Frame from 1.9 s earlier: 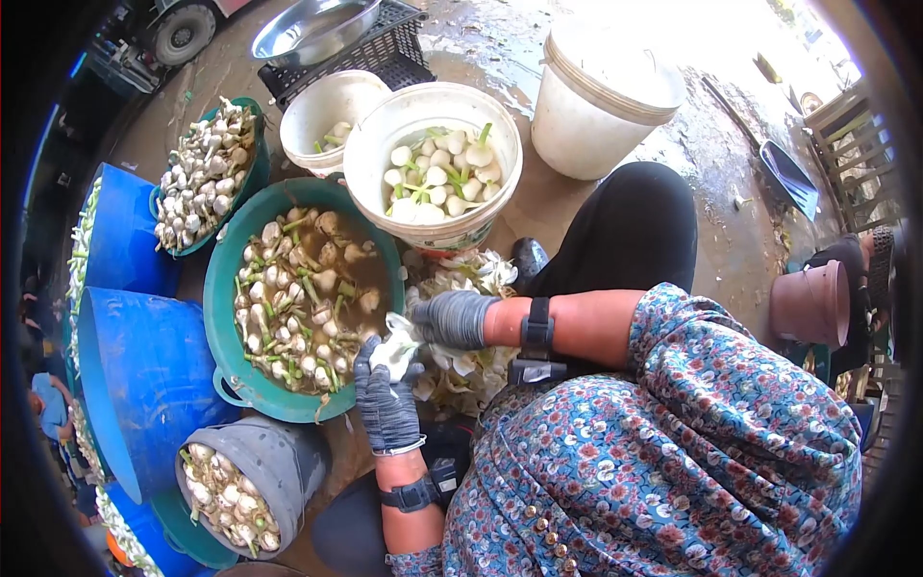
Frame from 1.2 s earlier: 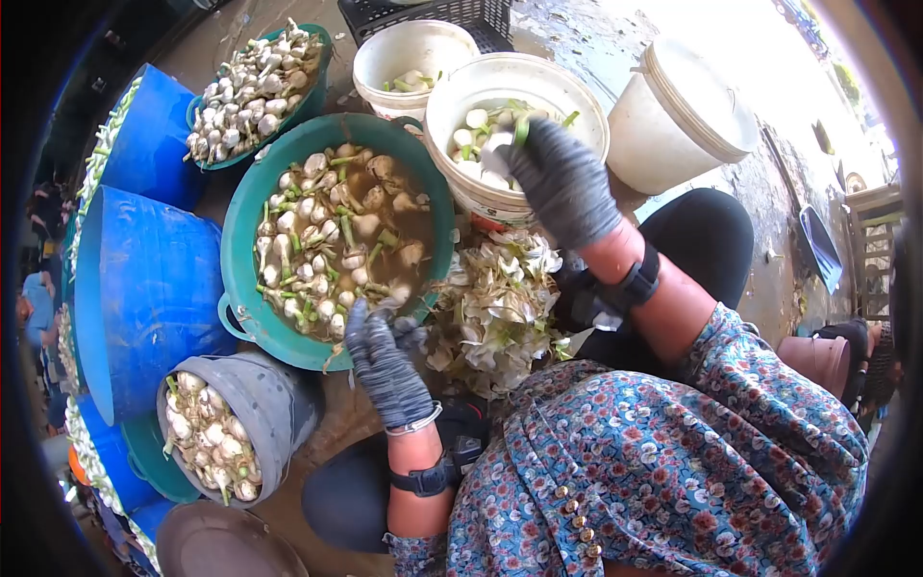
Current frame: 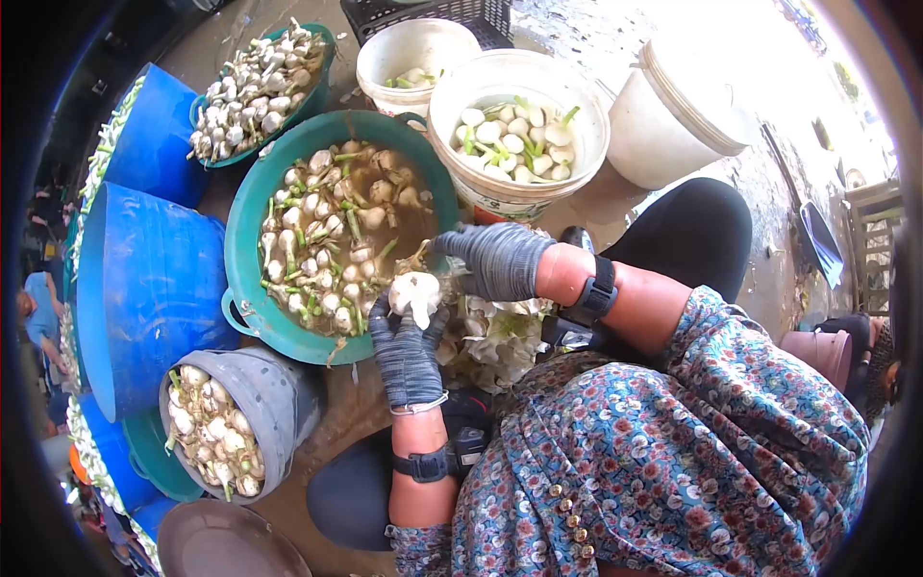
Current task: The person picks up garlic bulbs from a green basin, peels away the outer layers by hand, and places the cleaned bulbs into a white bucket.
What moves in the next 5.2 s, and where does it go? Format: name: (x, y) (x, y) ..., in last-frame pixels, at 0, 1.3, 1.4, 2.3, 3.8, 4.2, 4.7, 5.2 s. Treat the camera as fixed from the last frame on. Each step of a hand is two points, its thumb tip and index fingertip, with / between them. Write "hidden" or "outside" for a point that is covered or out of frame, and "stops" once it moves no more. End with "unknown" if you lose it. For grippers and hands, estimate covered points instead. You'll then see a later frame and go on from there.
garlic bulb with green stem: (414, 294) (447, 325) (438, 327) (451, 311) (610, 76) hidden hidden hidden
garlic bulb with green stem: hidden hidden hidden hidden hidden hidden (391, 287) (411, 293)
left hand: (415, 300)/(394, 288) (420, 306)/(418, 294) (410, 298)/(423, 291) (454, 314)/(438, 275) (498, 304)/(491, 268) (501, 330)/(491, 303) (401, 322)/(386, 301) (402, 299)/(391, 280)
right hand: (460, 285)/(446, 257) (476, 302)/(462, 267) (472, 325)/(458, 296) (485, 229)/(490, 231) (627, 107)/(607, 111) (470, 137)/(457, 139) (398, 296)/(391, 287) (413, 285)/(399, 274)

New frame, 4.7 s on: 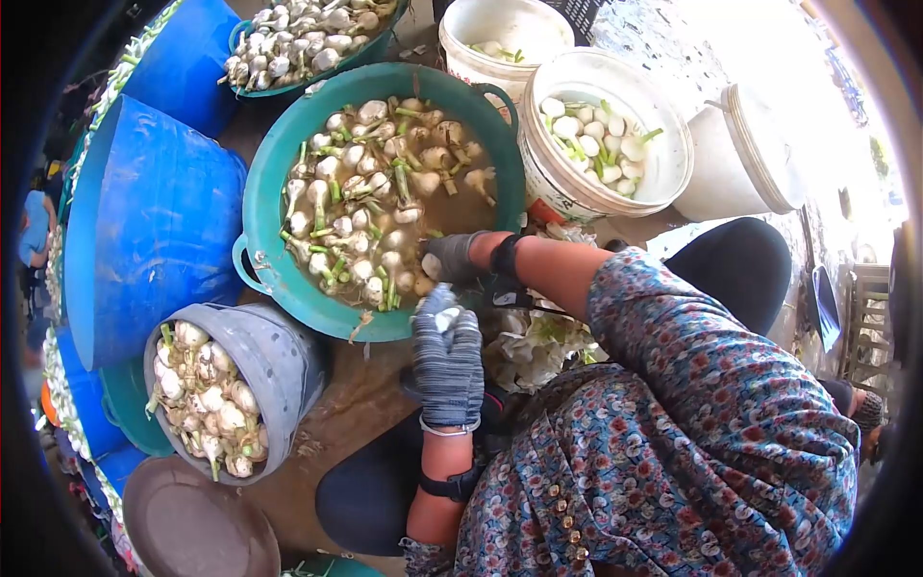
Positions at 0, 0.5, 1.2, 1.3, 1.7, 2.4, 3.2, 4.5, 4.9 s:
garlic bulb with green stem: (433, 265) (496, 287) (536, 298) (530, 300) (527, 297) (526, 296) (513, 299) (548, 322) (548, 316)
left hand: (473, 316)/(456, 289) (485, 292)/(467, 266) (530, 303)/(503, 280) (527, 305)/(500, 280) (524, 306)/(498, 279) (520, 310)/(494, 284) (531, 311)/(512, 277) (570, 343)/(542, 281) (566, 332)/(552, 277)
right hand: (440, 277)/(431, 264) (511, 281)/(487, 264) (574, 291)/(582, 287) (569, 294)/(576, 285) (565, 290)/(571, 281) (570, 296)/(575, 284) (595, 294)/(598, 275) (561, 301)/(559, 297) (564, 276)/(573, 273)

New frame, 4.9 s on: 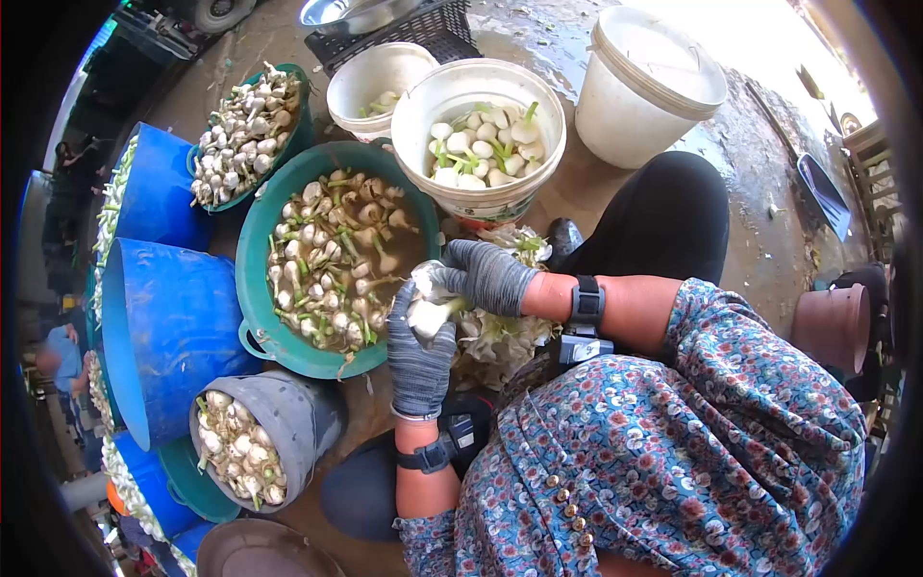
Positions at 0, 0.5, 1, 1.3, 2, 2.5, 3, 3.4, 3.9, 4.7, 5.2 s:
garlic bulb with green stem: (428, 314) (408, 318) (414, 306) (407, 301) (425, 311) (420, 308) (439, 305) (428, 307) (417, 307) (421, 300) (423, 293)
left hand: (446, 323)/(412, 284) (406, 313)/(398, 290) (345, 315)/(347, 310) (419, 301)/(381, 280) (432, 323)/(407, 292) (429, 315)/(400, 290) (417, 308)/(407, 289) (435, 312)/(412, 287) (425, 308)/(395, 277) (386, 320)/(376, 309) (374, 316)/(376, 316)
right hand: (435, 278)/(449, 272) (453, 274)/(460, 258) (453, 311)/(457, 294) (439, 305)/(435, 290) (438, 313)/(443, 297) (427, 306)/(420, 287) (432, 274)/(437, 269) (427, 263)/(430, 270) (444, 317)/(454, 315) (436, 316)/(436, 301) (432, 305)/(434, 285)

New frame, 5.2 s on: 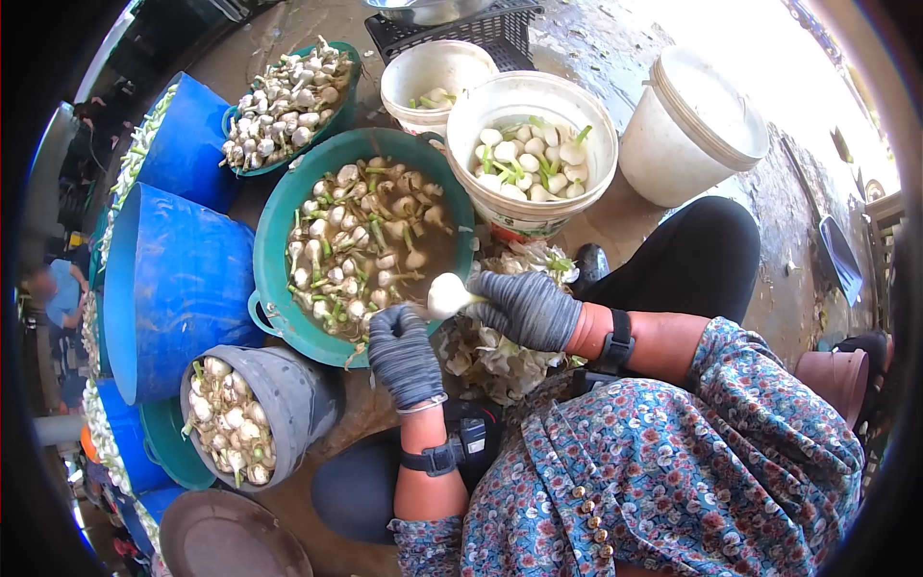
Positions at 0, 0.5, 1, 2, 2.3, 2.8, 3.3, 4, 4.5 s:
garlic bulb with green stem: (448, 296) (546, 133) stops
garlic bulb with green stem: hidden hidden hidden (422, 296) (414, 313) (432, 324) (444, 326) (455, 260) (512, 130)
left hand: (405, 310)/(407, 310) (351, 333)/(374, 327) (363, 315)/(371, 304) (433, 312)/(420, 288) (410, 326)/(422, 286) (470, 330)/(448, 285) (467, 323)/(449, 285) (454, 328)/(412, 291) (417, 328)/(397, 302)
right hand: (472, 308)/(476, 290) (413, 211)/(421, 226) (404, 249)/(405, 248) (461, 272)/(467, 274) (471, 259)/(467, 243) (471, 315)/(465, 298) (467, 268)/(472, 273) (469, 238)/(467, 237) (417, 266)/(406, 254)

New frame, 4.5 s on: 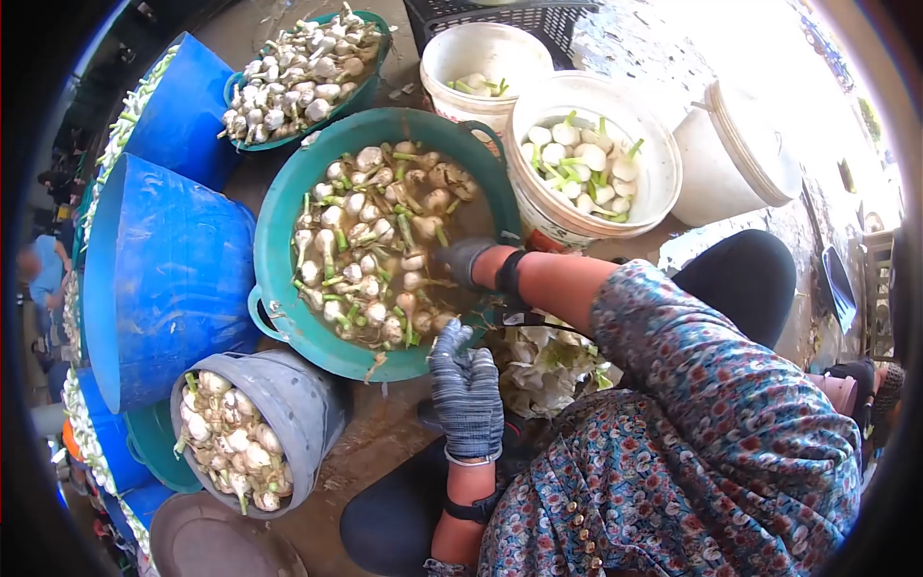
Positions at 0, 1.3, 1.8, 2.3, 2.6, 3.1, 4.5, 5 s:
garlic bulb with green stem: hidden (505, 333) (505, 344) (509, 351) (518, 343) (534, 358) (553, 354) (542, 347)
left hand: (477, 355)/(453, 323) (504, 348)/(485, 319) (502, 352)/(477, 327) (507, 371)/(488, 333) (512, 348)/(489, 323) (540, 372)/(519, 317) (569, 361)/(539, 311) (552, 367)/(514, 307)
right hand: (453, 270)/(438, 256) (538, 316)/(542, 309) (547, 346)/(549, 332) (578, 280)/(575, 276) (562, 342)/(564, 327) (583, 313)/(574, 295) (559, 344)/(554, 328) (563, 351)/(557, 339)

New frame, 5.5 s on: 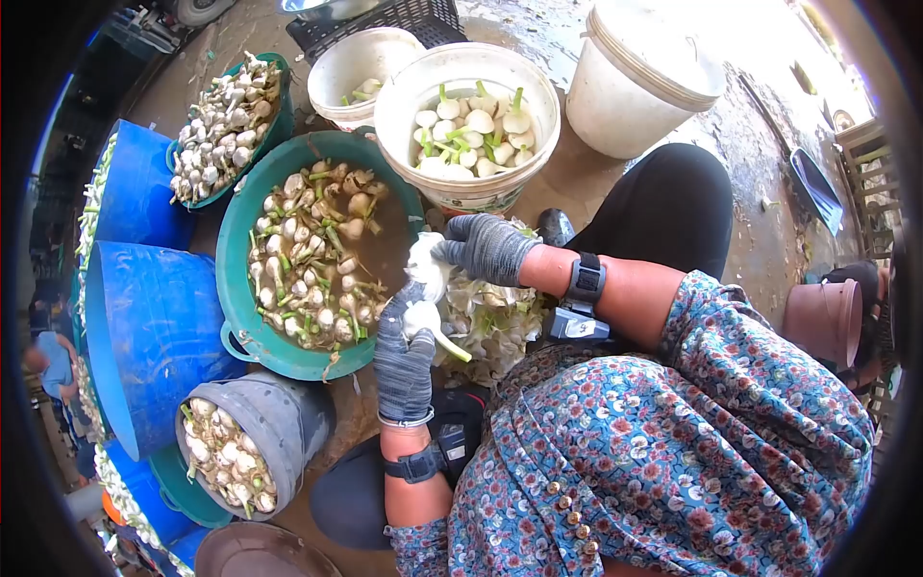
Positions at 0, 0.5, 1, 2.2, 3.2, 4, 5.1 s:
garlic bulb with green stem: (423, 320) (400, 311) (420, 307) hidden hidden hidden hidden
large garlic bulb: hidden hidden hidden (331, 213) (365, 296) (369, 315) (423, 323)
left hand: (424, 329)/(411, 289) (411, 323)/(389, 291) (434, 323)/(385, 278) (446, 335)/(444, 322) (348, 320)/(365, 294) (368, 343)/(358, 302) (444, 332)/(423, 300)
right hand: (437, 253)/(454, 252) (416, 292)/(410, 280) (427, 285)/(434, 273) (358, 168)/(359, 191) (402, 283)/(380, 266) (408, 233)/(418, 232) (416, 292)/(416, 283)

